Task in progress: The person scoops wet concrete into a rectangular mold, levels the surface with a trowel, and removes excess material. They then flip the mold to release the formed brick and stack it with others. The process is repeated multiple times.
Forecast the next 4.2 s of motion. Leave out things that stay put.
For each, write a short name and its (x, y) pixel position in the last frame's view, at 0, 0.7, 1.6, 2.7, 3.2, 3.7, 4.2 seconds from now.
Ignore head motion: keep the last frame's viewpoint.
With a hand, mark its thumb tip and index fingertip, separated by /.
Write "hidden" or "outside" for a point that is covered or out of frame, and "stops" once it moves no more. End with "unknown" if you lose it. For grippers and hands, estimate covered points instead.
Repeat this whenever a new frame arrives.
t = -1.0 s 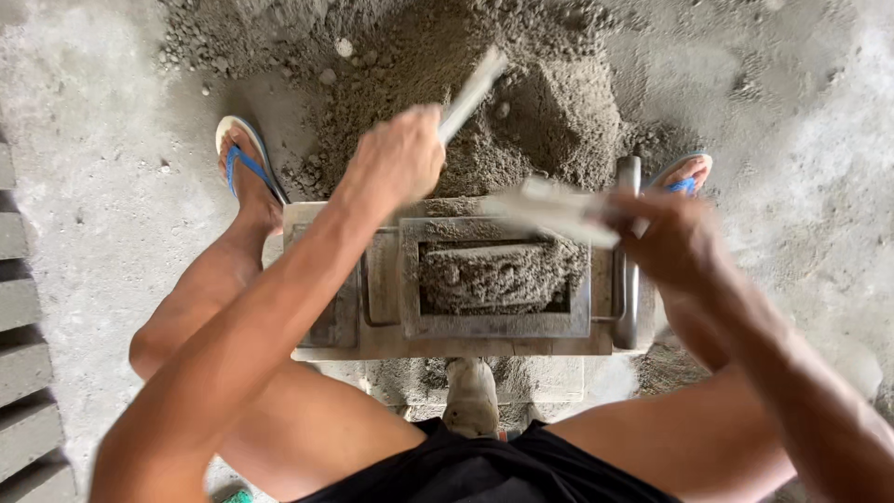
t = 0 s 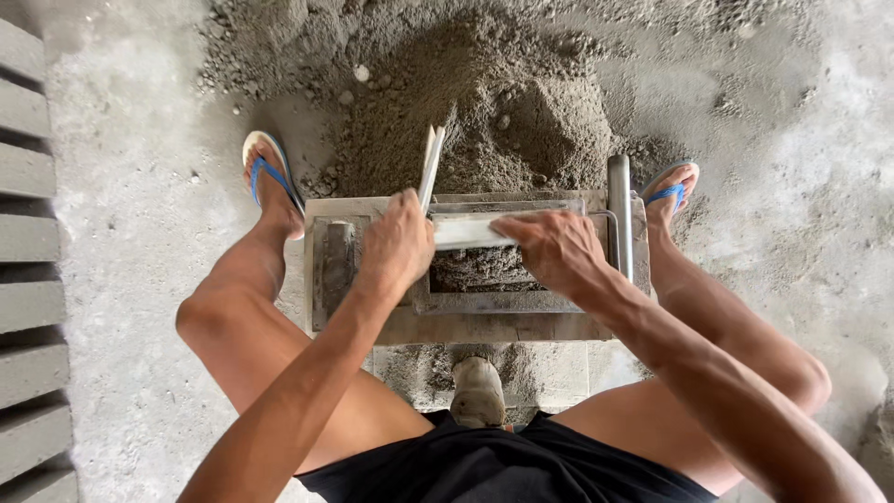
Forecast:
flat rectangular scraper plate with split edge: (429, 175) (513, 232) (464, 224) (378, 185) (495, 119) (487, 138) (487, 138)
flat rectangular scraper plate: (479, 232) (500, 334) (532, 220) (652, 199) (535, 123) (545, 134) (545, 134)
wooden press block with handle: hidden hidden hidden (302, 414) (302, 414) (302, 414) (337, 400)
left hand: (424, 229)/(412, 209) (479, 235)/(496, 223) (475, 292)/(452, 260) (373, 223)/(364, 219) (475, 163)/(468, 152) (252, 242)/(254, 232) (342, 412)/(308, 398)
right hand: (523, 226)/(498, 227) (536, 315)/(539, 311) (561, 261)/(559, 252) (622, 235)/(629, 249) (558, 173)/(561, 148) (388, 175)/(387, 181) (227, 409)/(244, 406)

